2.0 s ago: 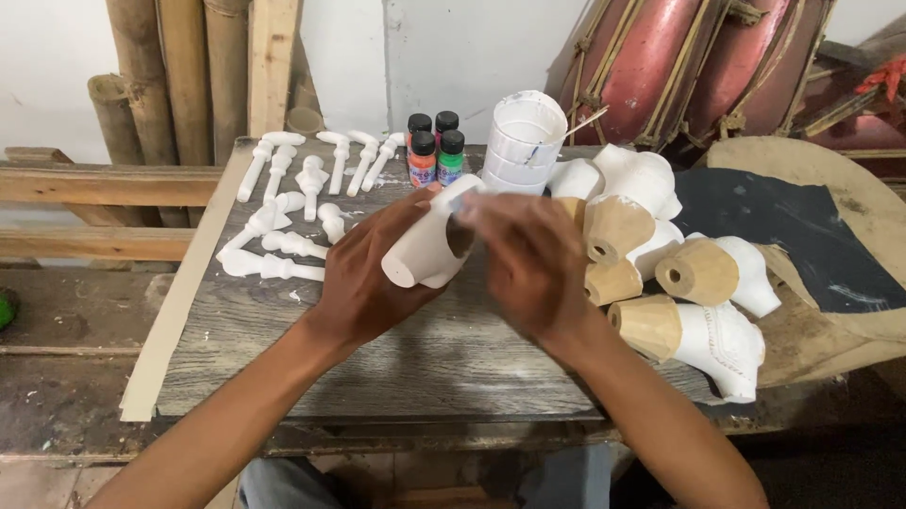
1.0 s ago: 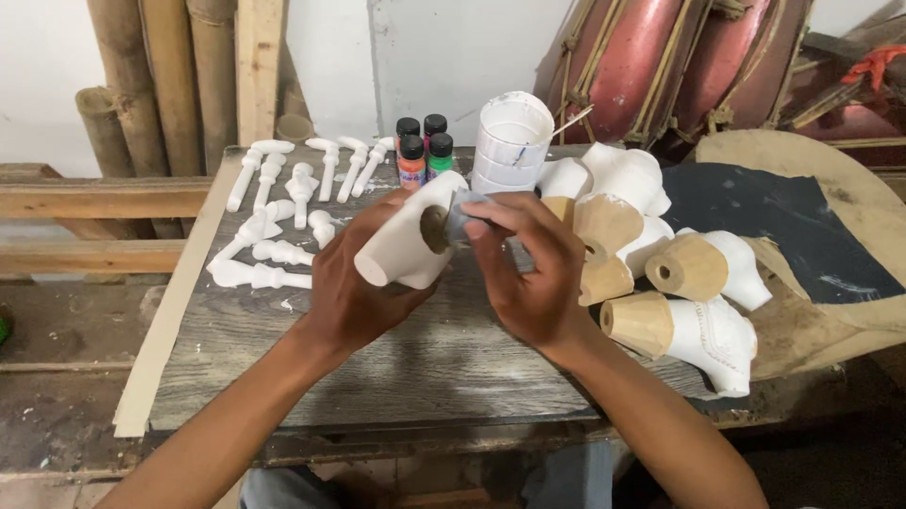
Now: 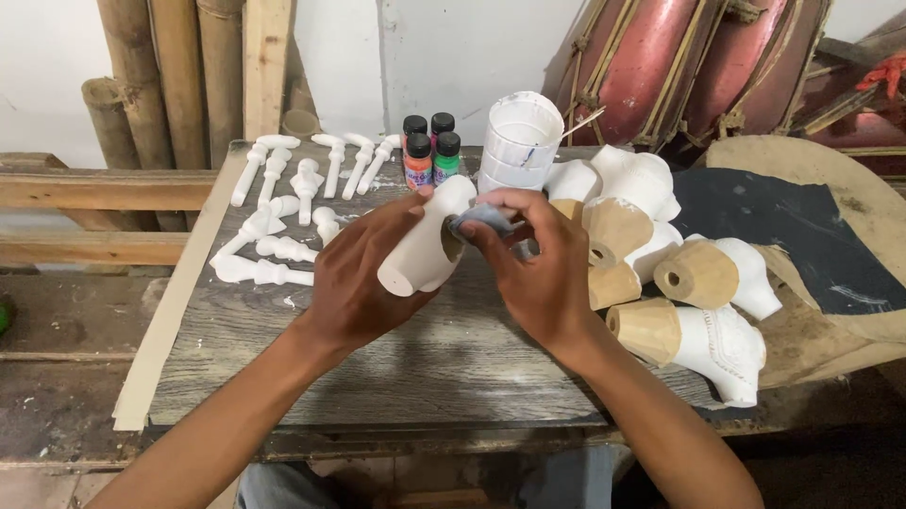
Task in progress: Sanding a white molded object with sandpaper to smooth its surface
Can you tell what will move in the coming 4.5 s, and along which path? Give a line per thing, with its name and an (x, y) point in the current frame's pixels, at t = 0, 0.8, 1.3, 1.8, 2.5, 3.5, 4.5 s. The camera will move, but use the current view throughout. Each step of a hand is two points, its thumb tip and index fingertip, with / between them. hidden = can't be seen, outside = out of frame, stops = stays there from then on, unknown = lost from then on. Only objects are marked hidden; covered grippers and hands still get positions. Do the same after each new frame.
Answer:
white-painted wooden puppet torso: (419, 236) (416, 242) (415, 237) (409, 230) (405, 225) (411, 228) (406, 219)
small folded gray sandpaper: (481, 222) (482, 220) (461, 213) hidden hidden (468, 251) (472, 256)
left hand: (448, 256)/(425, 207) (445, 276)/(420, 212) (443, 261)/(425, 214) (427, 242)/(434, 213) (421, 243)/(424, 207) (427, 251)/(442, 212) (406, 242)/(444, 221)
right hand: (459, 223)/(484, 200) (488, 214)/(491, 227) (477, 220)/(465, 223) (478, 246)/(444, 257) (441, 293)/(416, 297) (496, 250)/(462, 235) (445, 261)/(433, 232)

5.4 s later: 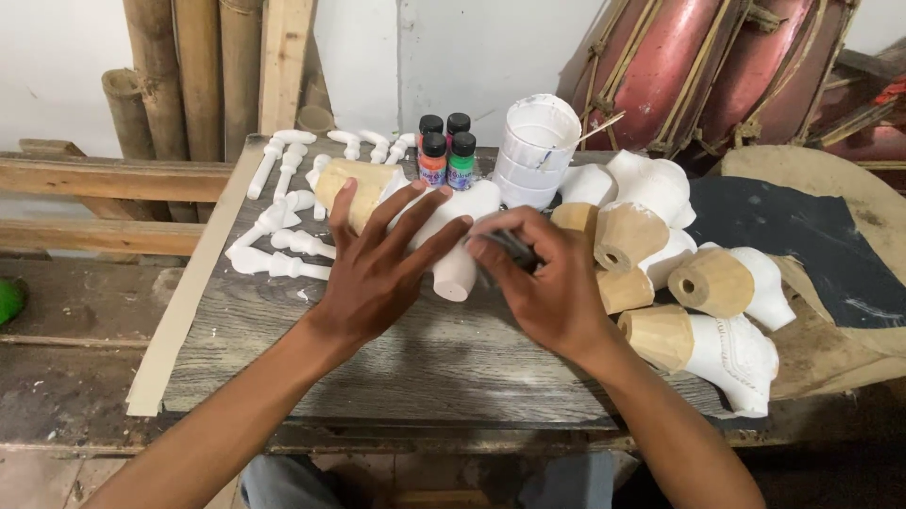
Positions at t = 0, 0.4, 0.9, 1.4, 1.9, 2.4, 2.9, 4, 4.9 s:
small folded gray sandpaper: (505, 249) (502, 264) (499, 272) (512, 261) (501, 275) (503, 271) (509, 255) (527, 233) (503, 288)
right hand: (472, 244)/(474, 237) (466, 260)/(466, 251) (461, 265)/(460, 260) (478, 251)/(476, 246) (459, 274)/(459, 263) (465, 261)/(466, 258) (475, 242)/(481, 238) (498, 217)/(494, 218) (446, 280)/(440, 271)

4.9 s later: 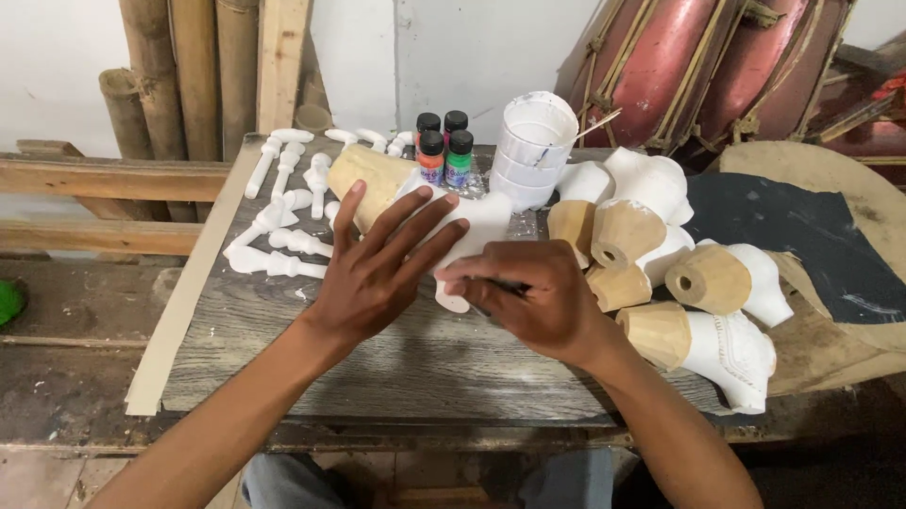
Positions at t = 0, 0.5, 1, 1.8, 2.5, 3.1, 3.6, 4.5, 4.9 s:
small folded gray sandpaper: (498, 287) (508, 266) (506, 266) (505, 273) (505, 265) (495, 273) (520, 245) (549, 212) (549, 204)
left hand: (417, 242)/(467, 224) (401, 240)/(465, 223) (408, 242)/(466, 228) (407, 239)/(467, 224) (417, 244)/(469, 231) (421, 240)/(465, 226) (429, 240)/(466, 233) (416, 236)/(460, 229) (391, 231)/(446, 218)
right hand: (441, 280)/(435, 271) (455, 267)/(466, 265) (459, 256)/(470, 259) (443, 277)/(455, 278) (451, 264)/(461, 261) (447, 275)/(460, 271) (469, 243)/(484, 243) (520, 195)/(532, 203) (547, 179)/(535, 152)

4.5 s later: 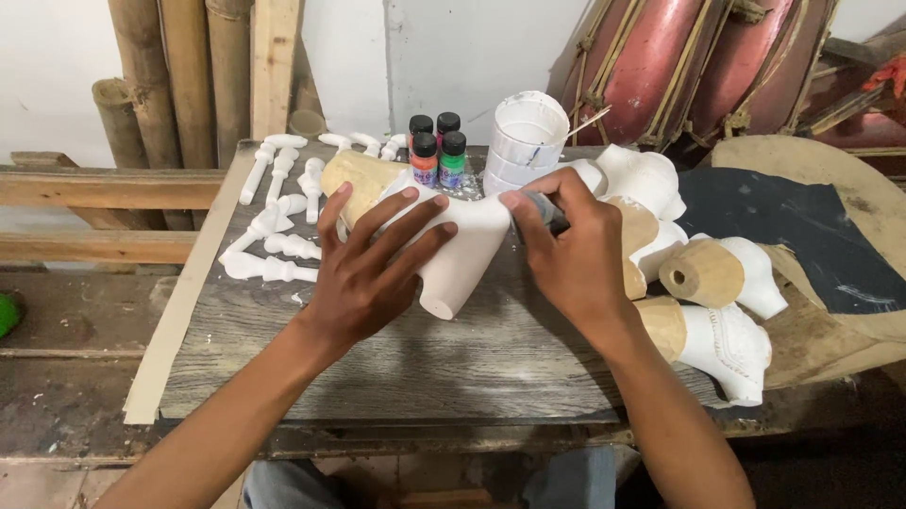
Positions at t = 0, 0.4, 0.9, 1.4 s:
white-painted wooden puppet torso: (425, 218) (408, 214) (406, 208) (400, 201)
small folded gray sandpaper: (542, 211) (541, 202) (500, 215) (459, 281)
left hand: (411, 238)/(454, 229) (386, 233)/(440, 219) (392, 220)/(433, 207) (391, 217)/(422, 194)
right hand: (513, 195)/(525, 202) (539, 178)/(526, 152) (494, 215)/(473, 169) (451, 272)/(416, 228)

